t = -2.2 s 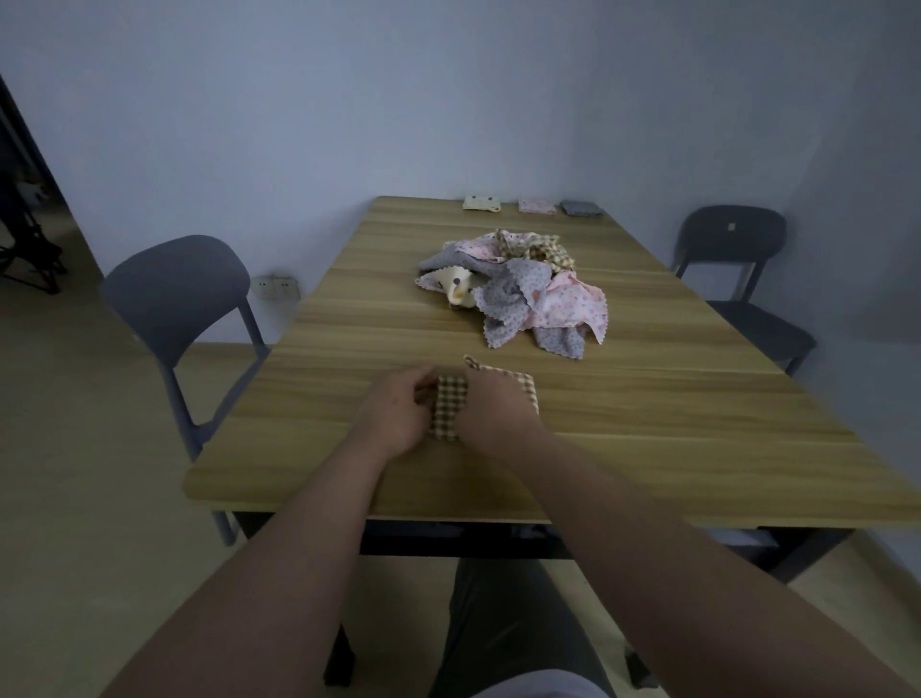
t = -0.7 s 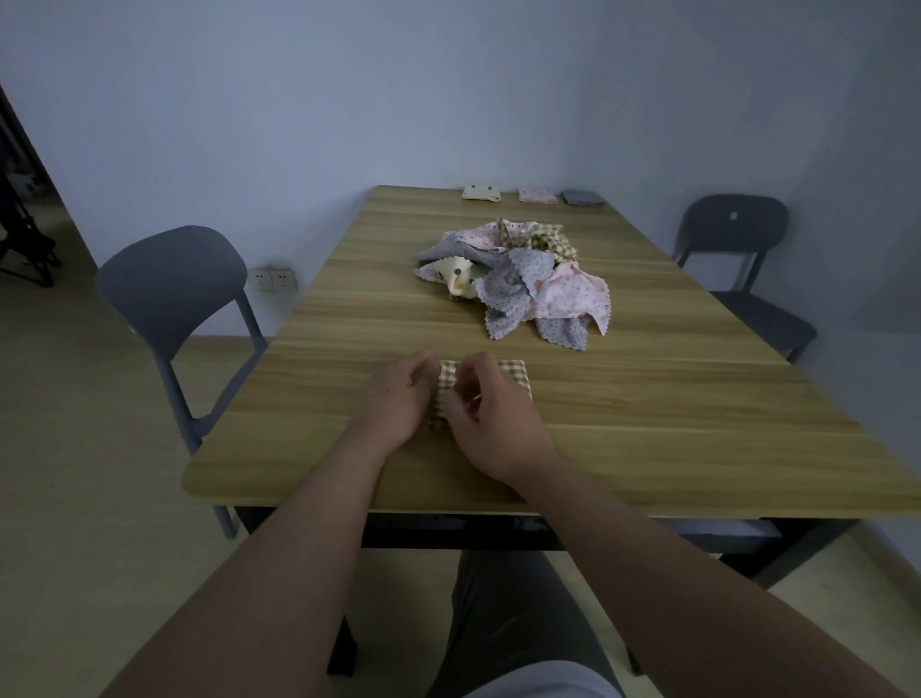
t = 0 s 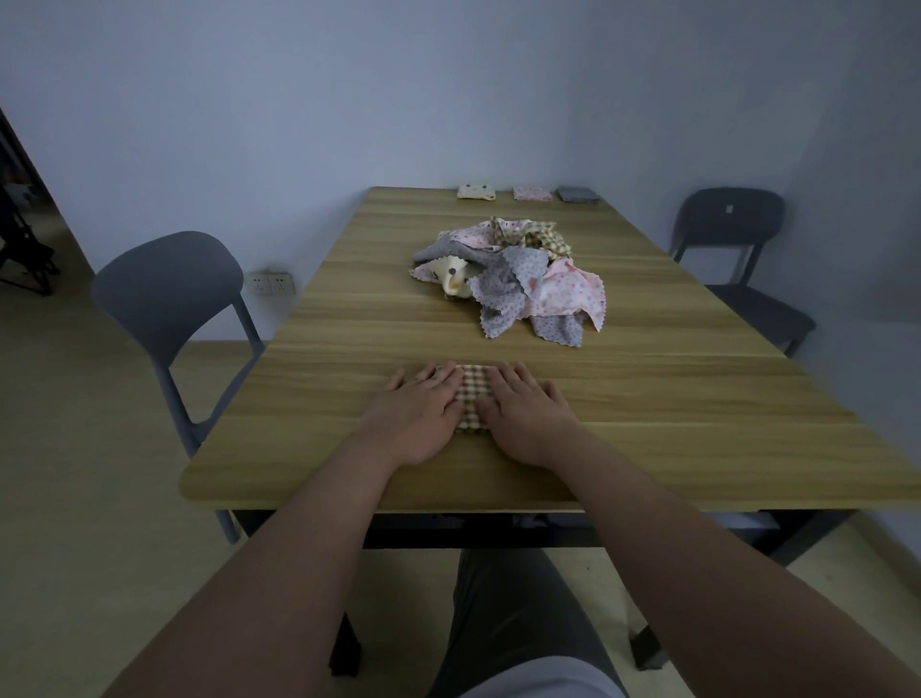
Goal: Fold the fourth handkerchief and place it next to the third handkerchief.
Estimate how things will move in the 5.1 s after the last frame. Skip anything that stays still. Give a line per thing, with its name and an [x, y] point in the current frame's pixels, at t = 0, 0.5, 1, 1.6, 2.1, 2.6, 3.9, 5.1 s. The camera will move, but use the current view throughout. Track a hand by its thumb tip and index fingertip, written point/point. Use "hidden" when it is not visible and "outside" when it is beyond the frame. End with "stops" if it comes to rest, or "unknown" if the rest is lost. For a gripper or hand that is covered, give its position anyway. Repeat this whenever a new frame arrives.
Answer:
brown checkered handkerchief: [473, 397] [483, 397] [483, 400] [480, 417] [476, 415] [477, 414] [487, 391] [478, 410]
left hand: [460, 395]/[459, 362] [452, 379]/[440, 351] [448, 383]/[469, 357] [445, 385]/[436, 393] [420, 424]/[463, 407] [436, 407]/[456, 395] [464, 332]/[470, 330] [464, 413]/[465, 400]
right hand: [481, 393]/[492, 364] [519, 371]/[523, 370] [515, 380]/[518, 362] [569, 421]/[556, 409] [550, 427]/[528, 410] [552, 428]/[530, 391] [521, 416]/[516, 384] [518, 405]/[511, 395]

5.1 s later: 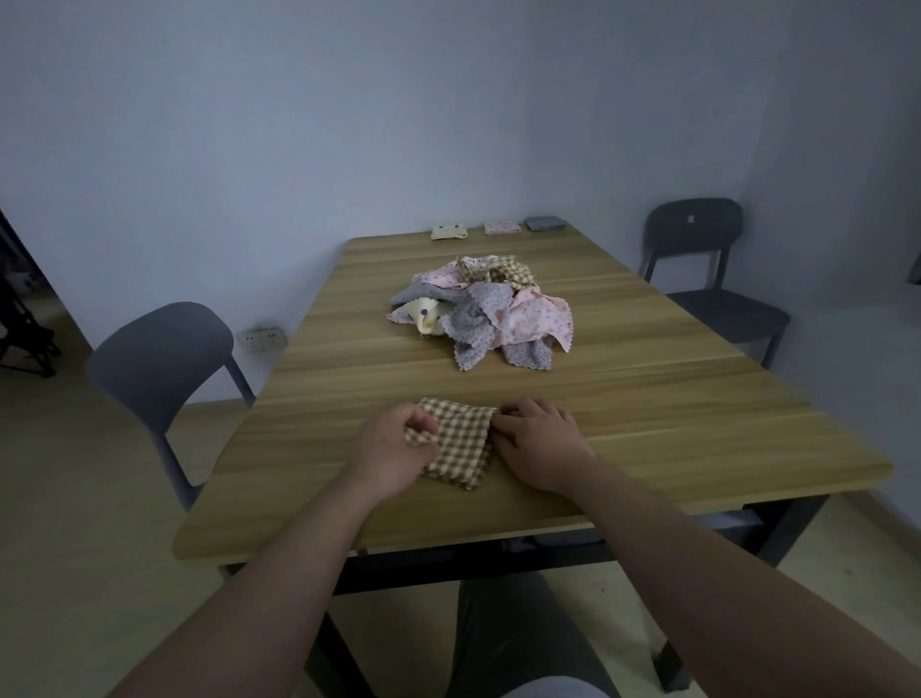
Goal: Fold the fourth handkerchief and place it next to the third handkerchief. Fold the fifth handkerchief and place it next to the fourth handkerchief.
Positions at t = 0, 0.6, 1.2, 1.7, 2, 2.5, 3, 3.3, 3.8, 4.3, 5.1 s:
brown checkered handkerchief: [453, 440] [456, 440] [465, 443] [449, 452] [425, 412] [63, 223] outside outside [2, 202] [164, 185] [396, 226]
left hand: [439, 445]/[438, 432] [440, 456]/[449, 431] [457, 421]/[454, 386] [445, 406]/[446, 401] [411, 380]/[407, 371] [7, 149]/[38, 199] outside outside outside [150, 176]/[170, 167] [384, 215]/[404, 217]
right hand: [491, 431]/[485, 423] [502, 433]/[488, 422] [509, 405]/[507, 395] [471, 415]/[487, 419] [435, 383]/[434, 367] [18, 120]/[86, 182] outside outside [1, 192]/[35, 197] [156, 180]/[164, 174] [383, 225]/[402, 227]

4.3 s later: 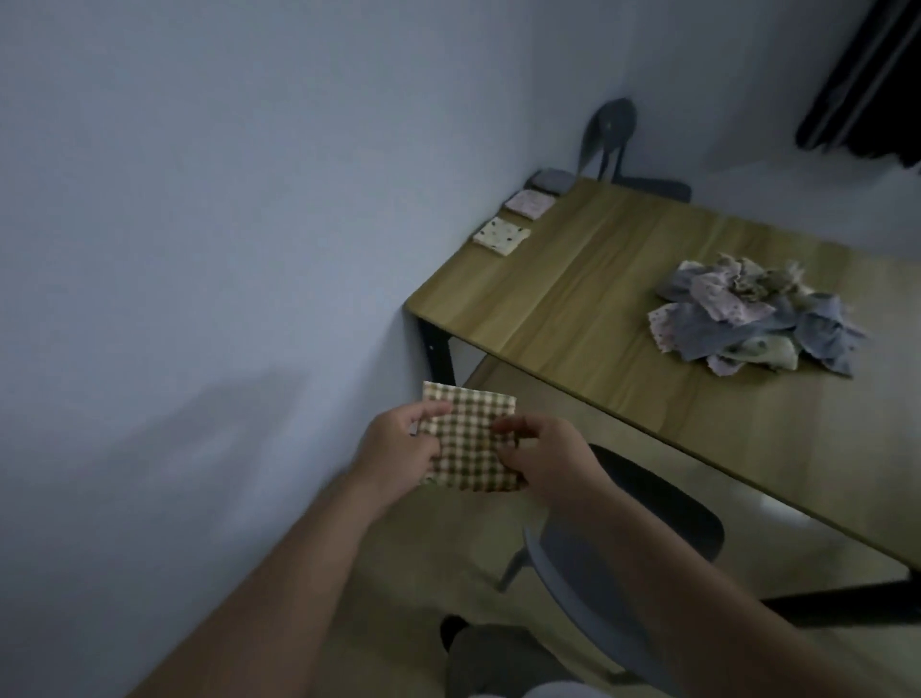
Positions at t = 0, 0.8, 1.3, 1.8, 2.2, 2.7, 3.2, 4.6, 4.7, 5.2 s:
brown checkered handkerchief: [469, 438] [479, 264] [473, 261] [465, 263] stops
left hand: [430, 443]/[455, 403] [461, 255]/[473, 244] [456, 255]/[464, 245] [447, 252]/[458, 258] [439, 278]/[449, 278] [487, 375]/[497, 372] outside [917, 358]/outside [911, 356]/[907, 348] [878, 377]/[868, 365]
right hand: [497, 444]/[491, 422] [485, 270]/[493, 259] [479, 264]/[486, 260] [487, 261]/[494, 253] [484, 277]/[487, 276] [563, 370]/[558, 376] outside [916, 331]/[891, 326] [887, 333]/[859, 324] [861, 336]/[836, 324]

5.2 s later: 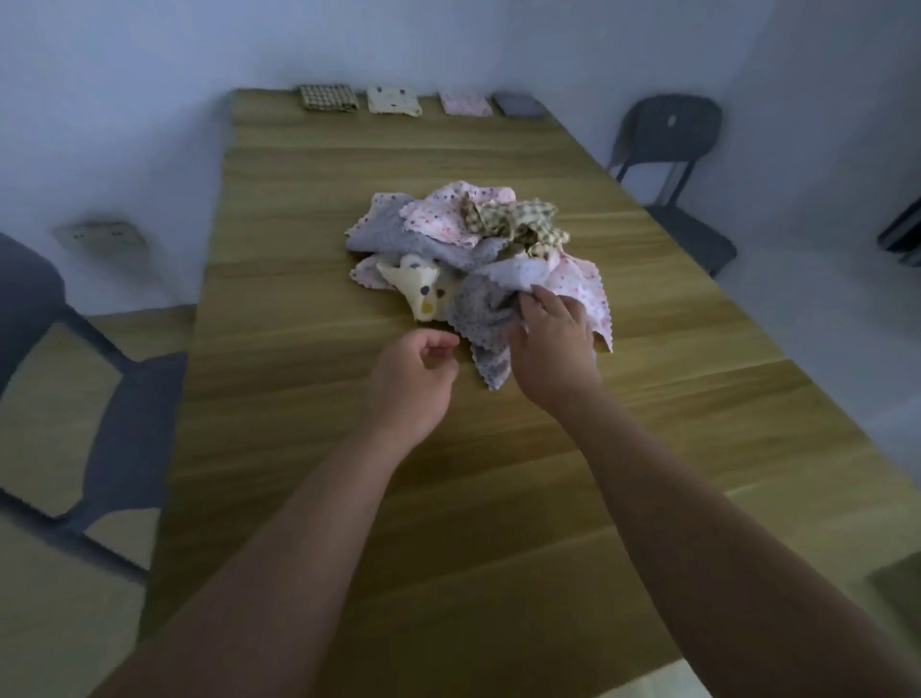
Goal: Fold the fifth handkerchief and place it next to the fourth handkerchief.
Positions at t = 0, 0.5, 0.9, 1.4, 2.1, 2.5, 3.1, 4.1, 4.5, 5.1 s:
lavender-gray floral handkerchief: [495, 309] [558, 401] [649, 491] [588, 452] [595, 545] [564, 498] [536, 465] [545, 462] [535, 461] [551, 468]
left hand: [451, 357]/[459, 336] [544, 407]/[538, 395] [627, 453]/[601, 473] [526, 382]/[521, 403] [548, 566]/[566, 599] [503, 481]/[503, 489] [488, 436]/[465, 422] [546, 489]/[515, 430] [465, 448]/[456, 474] [487, 449]/[473, 430]
right hand: [518, 320]/[520, 300] [633, 417]/[615, 426] [789, 467]/[790, 445] [721, 386]/[709, 400] [712, 558]/[698, 563] [671, 484]/[666, 481] [616, 436]/[623, 408] [596, 483]/[591, 425] [636, 439]/[622, 423] [652, 449]/[670, 423]

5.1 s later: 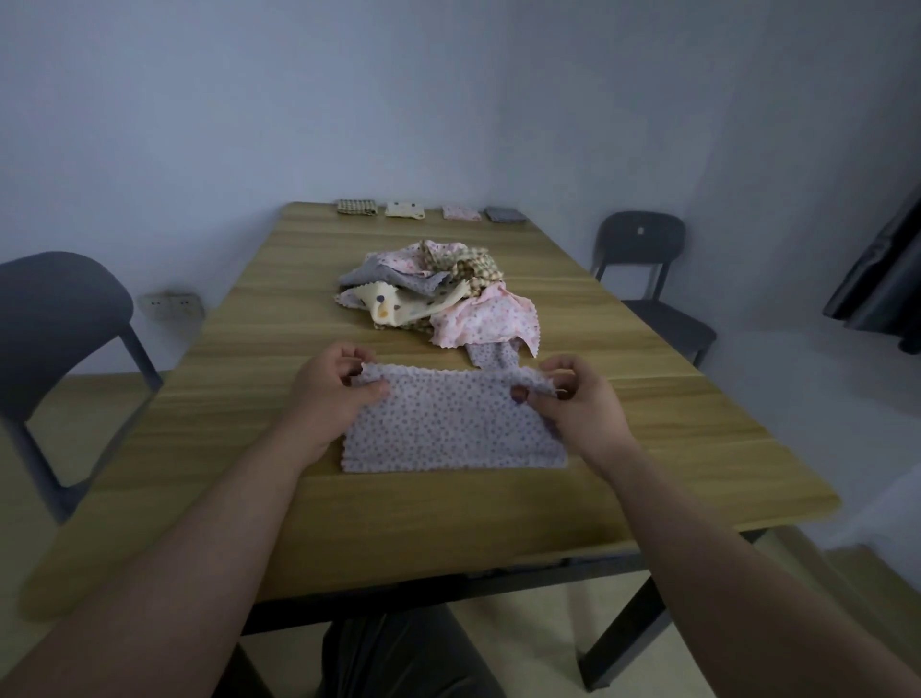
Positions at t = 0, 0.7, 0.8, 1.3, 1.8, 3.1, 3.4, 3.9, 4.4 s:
lavender-gray floral handkerchief: [453, 419] [454, 397] [462, 401] [462, 404] [465, 406] [443, 455] [449, 470] [432, 492] [451, 418]
left hand: [389, 381]/[377, 361] [383, 344]/[370, 328] [388, 362]/[379, 332] [371, 369]/[383, 351] [382, 358]/[385, 354] [378, 410]/[382, 404] [366, 424]/[366, 420] [360, 437]/[354, 441] [364, 412]/[379, 404]
right hand: [528, 395]/[539, 370] [545, 350]/[536, 363] [549, 357]/[545, 364] [542, 355]/[547, 336] [554, 366]/[559, 336] [558, 461]/[530, 438] [548, 451]/[548, 444] [547, 459]/[535, 456] [533, 433]/[519, 425]

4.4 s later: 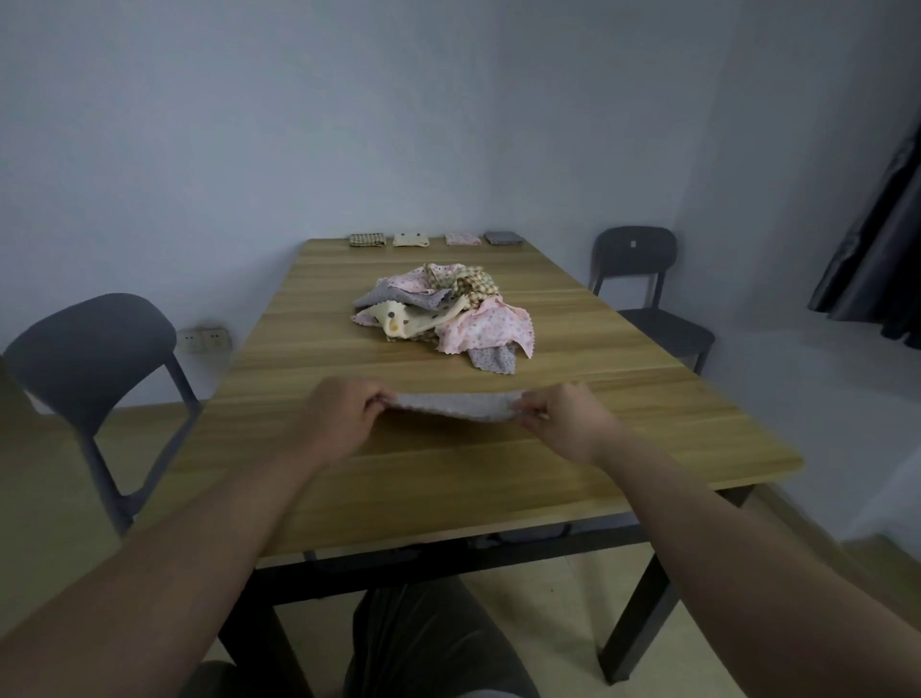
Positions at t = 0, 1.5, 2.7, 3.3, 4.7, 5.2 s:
lavender-gray floral handkerchief: [453, 406] [459, 430] [474, 434] [466, 438] [419, 444] [422, 444]
left hand: [381, 404]/[393, 397] [446, 415]/[426, 384] [526, 458]/[475, 401] [468, 426]/[445, 386] [391, 406]/[380, 389] [413, 444]/[414, 408]
right hand: [523, 415]/[512, 410] [501, 399]/[514, 382] [533, 390]/[544, 414] [495, 364]/[514, 392] [428, 386]/[424, 384] [428, 431]/[429, 406]

